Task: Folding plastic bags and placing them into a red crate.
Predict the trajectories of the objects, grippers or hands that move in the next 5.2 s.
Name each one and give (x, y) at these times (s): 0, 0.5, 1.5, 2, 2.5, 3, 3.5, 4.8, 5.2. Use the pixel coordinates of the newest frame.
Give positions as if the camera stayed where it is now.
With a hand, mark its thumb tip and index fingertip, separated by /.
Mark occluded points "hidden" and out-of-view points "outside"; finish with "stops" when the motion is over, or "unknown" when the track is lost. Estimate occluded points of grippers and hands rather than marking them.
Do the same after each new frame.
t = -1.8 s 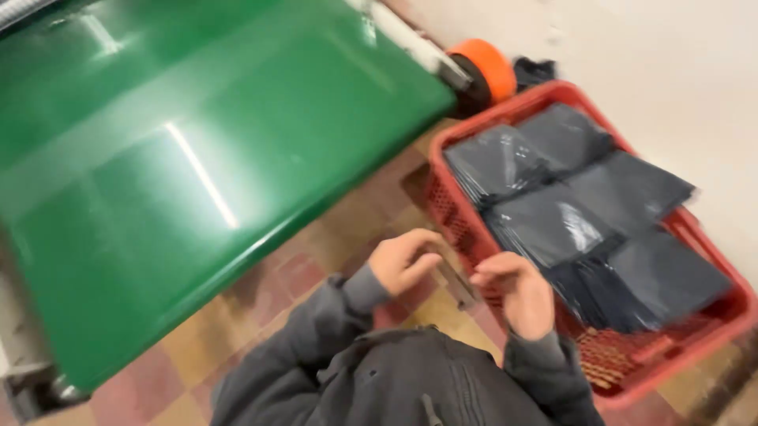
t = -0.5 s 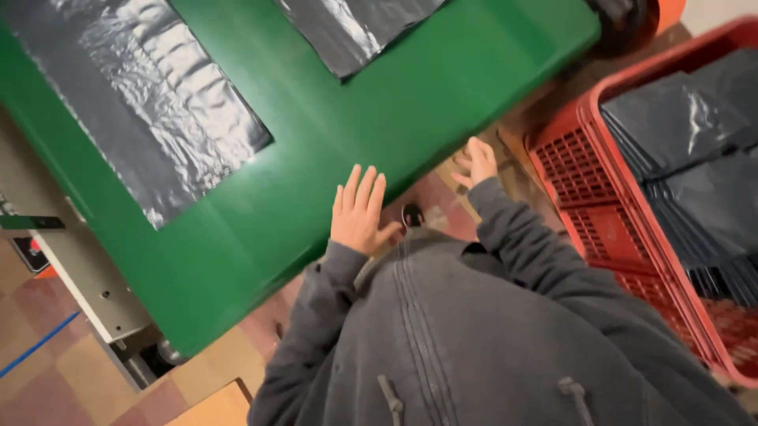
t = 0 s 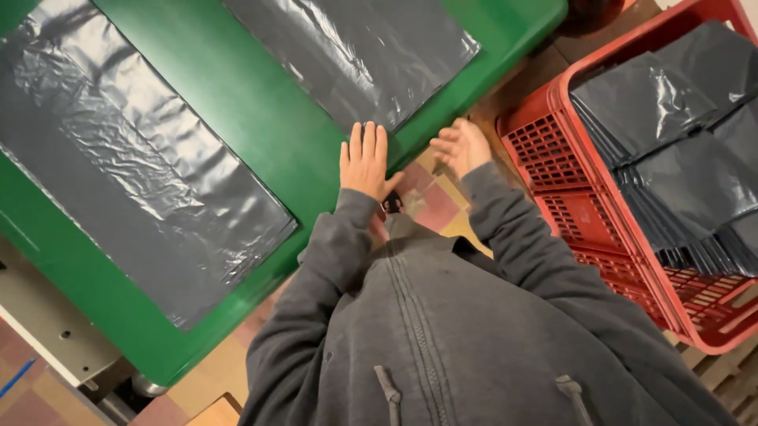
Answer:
dark gray plastic bag: (353, 45) (339, 3) outside (296, 13) (301, 13) (337, 70) (343, 80) (378, 74) (390, 77)
left hand: (399, 175)/(381, 128) (402, 156)/(378, 119) (274, 92)/(274, 97) (244, 57)/(237, 66) (268, 66)/(297, 49) (281, 119)/(263, 114) (353, 105)/(310, 79) (345, 79)/(336, 92) (312, 169)/(268, 148)
right hand: (466, 117)/(465, 114) (450, 53)/(470, 42) (414, 13)/(424, 0) outside outside (415, 63)/(396, 61) (353, 90)/(343, 34) (370, 69)/(352, 49) (349, 105)/(335, 70)

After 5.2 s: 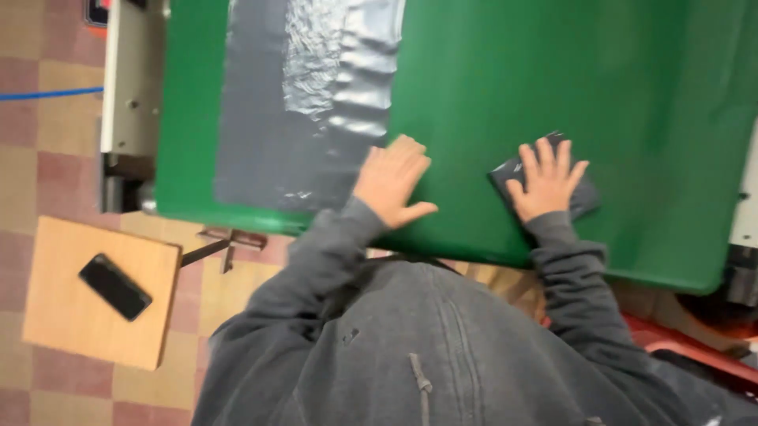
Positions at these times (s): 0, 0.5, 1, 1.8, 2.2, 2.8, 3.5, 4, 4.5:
dark gray plastic bag: (545, 183) (561, 175) stops
dark gray plastic bag: (308, 89) (308, 89) (309, 85) (306, 105) (306, 96) (318, 82) (367, 73) (360, 63) (348, 96)
left hand: (435, 205)/(424, 153) (311, 241)/(304, 186) (274, 204)/(270, 185) (335, 218)/(327, 182) (338, 205)/(327, 187) (278, 214)/(278, 199) outside outside/(327, 11) (263, 66)/(254, 44)
right hand: (504, 179)/(524, 145) (344, 230)/(348, 181) (341, 207)/(346, 194) (393, 171)/(384, 152) (390, 200)/(398, 172) (362, 218)/(356, 211) outside outside (403, 122)/(393, 104)

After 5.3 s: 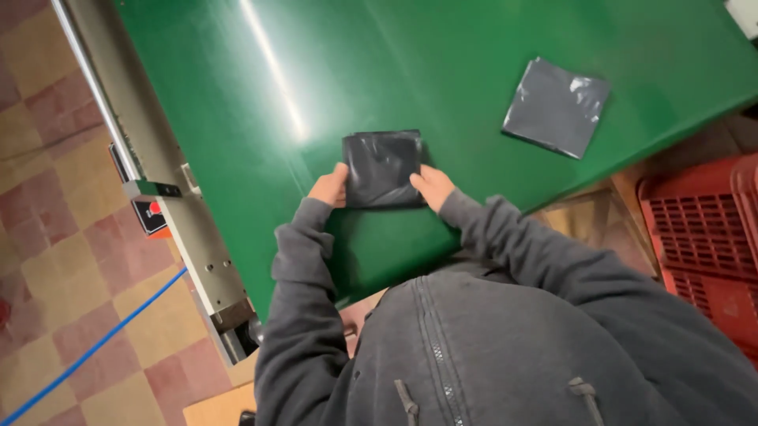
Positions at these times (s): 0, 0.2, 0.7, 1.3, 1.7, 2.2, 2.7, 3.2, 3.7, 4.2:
dark gray plastic bag: (557, 108) (557, 108) (557, 108) (591, 104) (574, 115) outside outside hidden hidden hidden
dark gray plastic bag: (383, 169) (391, 165) (548, 105) (605, 93) (589, 108) outside outside outside hidden hidden
left hand: (348, 167)/(356, 180) (365, 165)/(346, 171) (515, 99)/(502, 99) (601, 73)/(570, 57) (571, 105)/(574, 83) (675, 213)/(692, 186) (592, 234)/(591, 227) (576, 272)/(570, 265) (525, 258)/(520, 227) (541, 183)/(550, 157)
right hand: (410, 180)/(406, 175) (412, 167)/(411, 165) (573, 101)/(601, 81) (631, 94)/(661, 77) (604, 93)/(640, 33) outside outside (641, 237)/(622, 219) (597, 163)/(581, 161) (612, 156)/(598, 154)

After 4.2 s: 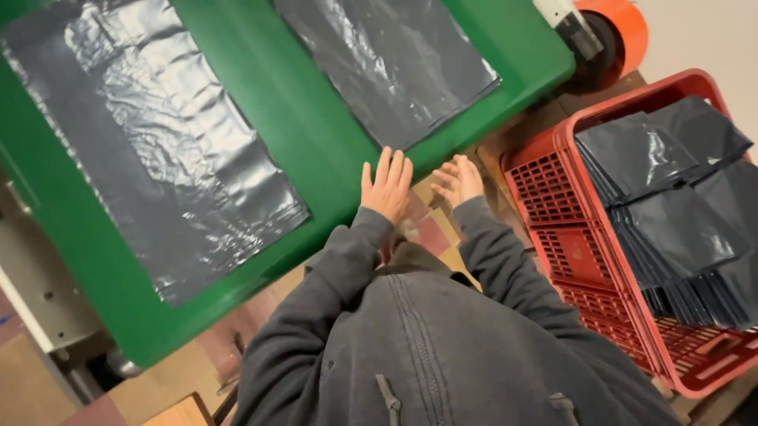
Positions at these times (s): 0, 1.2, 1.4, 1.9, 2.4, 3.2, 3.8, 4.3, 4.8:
dark gray plastic bag: (385, 53) outside outside (357, 26) (352, 26) (372, 69) (374, 76) (402, 94) (407, 88)
left hand: (407, 183)/(407, 158) (354, 129)/(356, 122) (299, 47)/(299, 50) (273, 25)/(262, 33) (277, 47)/(326, 49) (367, 82)/(350, 58) (362, 128)/(359, 128) (369, 86)/(361, 98) (381, 89)/(369, 98)
right hand: (466, 153)/(458, 153) (507, 71)/(490, 49) (441, 9)/(441, 2) (365, 7)/outside outside (350, 88)/(344, 50) (371, 150)/(351, 111) (428, 98)/(422, 96) (399, 116)/(389, 88)

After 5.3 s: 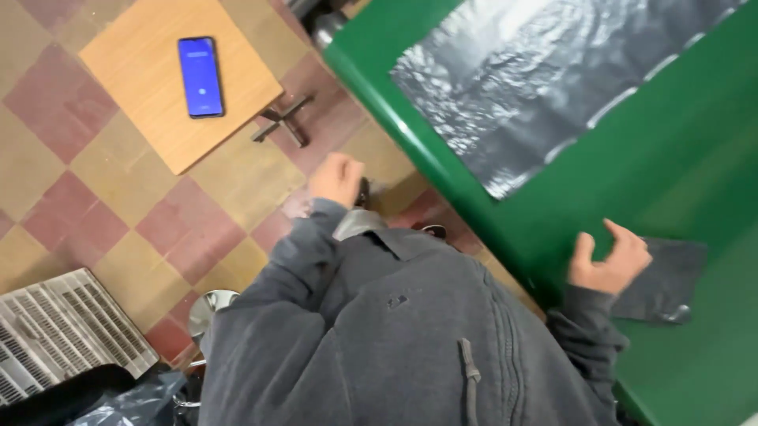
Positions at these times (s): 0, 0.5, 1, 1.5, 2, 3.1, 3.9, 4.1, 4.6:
dark gray plastic bag: (557, 71) (557, 71) (557, 71) (557, 71) (519, 79) (557, 90) (551, 93) (540, 93) (552, 113)
left hand: (357, 169)/(353, 168) (206, 93)/(183, 95) (178, 80)/(180, 82) (439, 150)/(468, 95) (447, 141)/(469, 86) outside outside/(563, 28) outside/(523, 17) (475, 111)/(475, 99)
right hand: (584, 241)/(606, 225) (460, 178)/(494, 159) (446, 170)/(490, 152) (530, 144)/(571, 155) (540, 132)/(559, 139) (656, 97)/(683, 95) (640, 94)/(657, 71) (596, 145)/(598, 132) (495, 125)/(521, 93)

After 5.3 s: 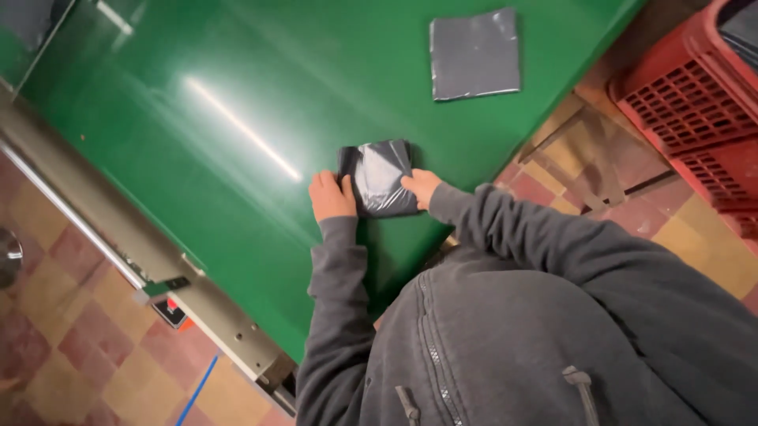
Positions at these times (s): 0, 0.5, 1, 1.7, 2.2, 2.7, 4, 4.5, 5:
dark gray plastic bag: (475, 54) (475, 54) (470, 60) outside outside hidden hidden hidden hidden
dark gray plastic bag: (379, 179) (474, 48) (474, 52) outside outside hidden hidden hidden hidden
dark gray plastic bag: hidden hidden hidden hidden hidden hidden (436, 15) (436, 11) outside
left hand: (352, 177)/(339, 180) (427, 53)/(415, 62) (447, 50)/(418, 52) (653, 65)/(693, 11) (641, 60)/(646, 35) (541, 102)/(528, 83) (497, 174)/(486, 128) (511, 134)/(491, 96) (490, 107)/(487, 89)
right hand: (400, 178)/(402, 177) (484, 53)/(504, 55) (482, 52)/(496, 44) outside outside outside (572, 67)/(585, 64) (554, 4)/outside outside

